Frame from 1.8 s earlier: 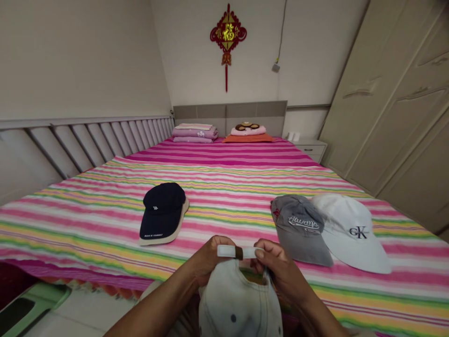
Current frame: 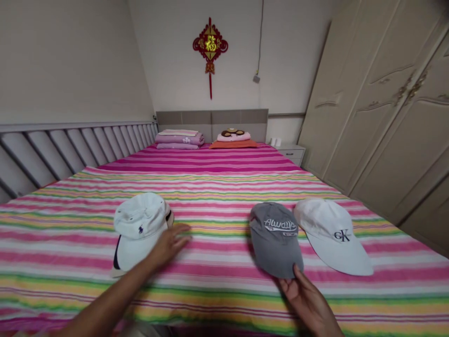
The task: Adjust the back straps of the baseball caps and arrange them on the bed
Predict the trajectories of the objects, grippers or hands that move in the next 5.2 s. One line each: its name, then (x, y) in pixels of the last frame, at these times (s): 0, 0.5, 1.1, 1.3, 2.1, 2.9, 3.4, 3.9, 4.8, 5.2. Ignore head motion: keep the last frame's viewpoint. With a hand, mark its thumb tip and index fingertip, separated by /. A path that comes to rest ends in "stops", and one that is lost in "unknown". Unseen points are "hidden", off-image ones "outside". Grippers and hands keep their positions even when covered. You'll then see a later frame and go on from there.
gray cap with Always lettering: (276, 238) (239, 282) outside outside outside outside outside outside outside outside
left hand: (189, 236)/(191, 229) (215, 263)/(223, 239) (222, 301)/(240, 286) (233, 302)/(243, 279) (237, 294)/(234, 292) (240, 298)/(236, 297) (238, 303)/(234, 298) (238, 298)/(233, 295) (222, 285)/(220, 283) (203, 265)/(202, 271)
right hand: (290, 261)/(290, 257) (271, 307)/(273, 321) (256, 285)/(254, 283) (256, 282)/(251, 278) (252, 298)/(238, 293) (245, 294)/(241, 298) (243, 295)/(230, 288) (244, 285)/(243, 295) (246, 279)/(251, 290) (252, 260)/(250, 271)

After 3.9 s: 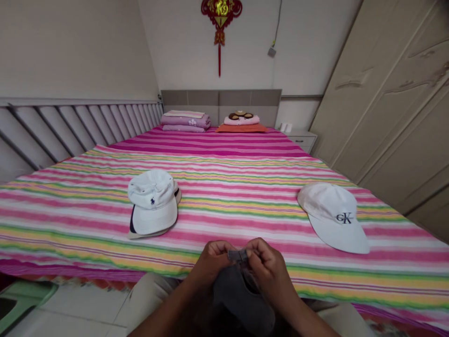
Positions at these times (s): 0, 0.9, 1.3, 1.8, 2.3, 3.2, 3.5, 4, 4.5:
gray cap with Always lettering: (239, 296) (237, 288) (224, 283) (226, 286) (142, 213) (150, 205) (153, 210) (150, 204) (150, 204)
white cap with CK logo: (333, 215) (333, 215) (333, 215) (333, 215) (333, 215) (333, 212) (326, 207) (255, 223) (254, 266)
left hand: (241, 259)/(236, 257) (227, 248)/(225, 247) (210, 232)/(209, 237) (209, 292)/(217, 288) (153, 168)/(158, 167) (167, 159)/(160, 168) (169, 170)/(167, 172) (226, 199)/(231, 199) (230, 254)/(252, 238)
right hand: (246, 250)/(245, 257) (248, 245)/(252, 255) (255, 231)/(252, 240) (242, 227)/(244, 234) (250, 239)/(246, 242) (342, 246)/(349, 245) (321, 234)/(331, 233) (271, 266)/(267, 259) (278, 234)/(264, 230)

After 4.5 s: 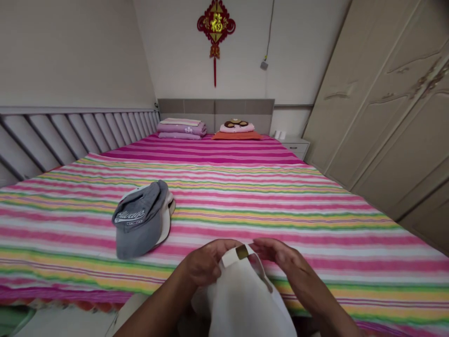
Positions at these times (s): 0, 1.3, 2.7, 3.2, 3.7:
white cap with CK logo: (244, 296) (237, 306) (138, 209) (141, 207) (143, 208)
left hand: (222, 275)/(246, 256) (224, 240)/(227, 247) (119, 210)/(116, 212) (151, 226)/(137, 208) (150, 227)/(138, 210)
right hand: (273, 250)/(258, 245) (246, 280)/(244, 279) (261, 253)/(256, 256) stops

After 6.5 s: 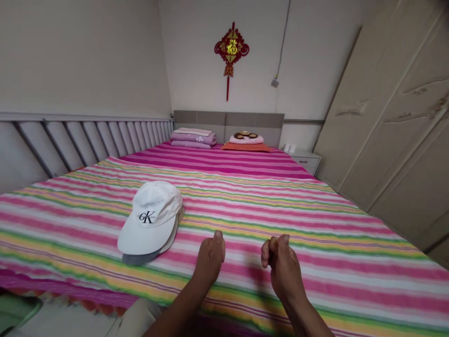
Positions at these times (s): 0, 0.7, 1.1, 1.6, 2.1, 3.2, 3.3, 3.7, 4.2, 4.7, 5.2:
white cap with CK logo: (152, 216) (152, 216) (150, 214) (177, 192) (239, 260) (240, 286) (241, 289) (251, 290) (252, 292) (255, 294) (259, 295)
left hand: (219, 229)/(221, 261) (152, 253)/(155, 261) (139, 245)/(134, 251) (176, 240)/(169, 224) (221, 302)/(228, 287) unknown
right hand: (285, 235)/(273, 257) (239, 285)/(243, 291) (243, 294)/(251, 306) (243, 294)/(244, 307) (263, 239)/(247, 236) (274, 251)/(246, 247) (283, 253)/(251, 247) (284, 254)/(267, 244) (283, 253)/(259, 249) (286, 258)/(265, 254) (290, 265)/(273, 267)

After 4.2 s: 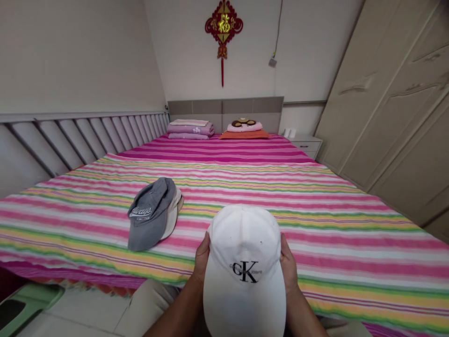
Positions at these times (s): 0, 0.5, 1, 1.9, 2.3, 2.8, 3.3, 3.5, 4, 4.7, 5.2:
white cap with CK logo: (245, 268) (248, 269) (251, 269) (252, 260) (253, 253) (249, 262) (250, 269) (250, 270) (255, 278) (267, 287) (264, 285)
left hand: (214, 233)/(232, 227) (215, 227)/(235, 226) (216, 227)/(235, 231) (217, 213)/(227, 212) (215, 208)/(219, 201) (221, 208)/(218, 208) (231, 215)/(238, 200) (232, 214)/(240, 202) (246, 219)/(253, 209) (266, 228)/(273, 219) (263, 226)/(263, 211)
right hand: (275, 232)/(252, 230) (279, 236)/(258, 234) (282, 242)/(266, 245) (291, 247)/(282, 238) (297, 234)/(284, 224) (292, 244)/(275, 234) (293, 242)/(286, 243) (299, 244)/(292, 242) (293, 226)/(288, 231) (275, 225)/(271, 226) (289, 205)/(285, 228)

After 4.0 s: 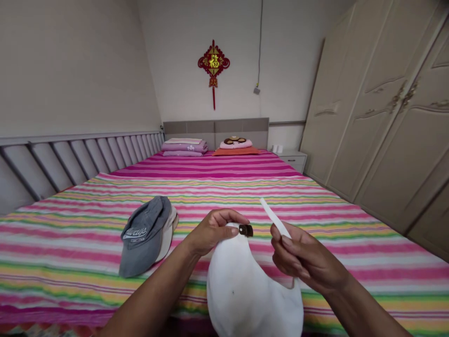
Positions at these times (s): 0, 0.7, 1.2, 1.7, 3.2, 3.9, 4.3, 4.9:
white cap with CK logo: (251, 288) (263, 296) (259, 295) (258, 295) (260, 294) (260, 296) (266, 297) (279, 303)
left hand: (240, 232)/(246, 222) (258, 239)/(264, 231) (255, 237)/(254, 224) (245, 229)/(247, 219) (252, 238)/(252, 225) (250, 243)/(250, 230) (254, 244)/(255, 231) (261, 243)/(265, 232)
right hand: (280, 235)/(276, 241) (265, 235)/(262, 237) (275, 217)/(274, 238) (269, 232)/(281, 247) (267, 237)/(273, 243) (264, 233)/(271, 250) (264, 233)/(273, 245) (271, 237)/(280, 247)

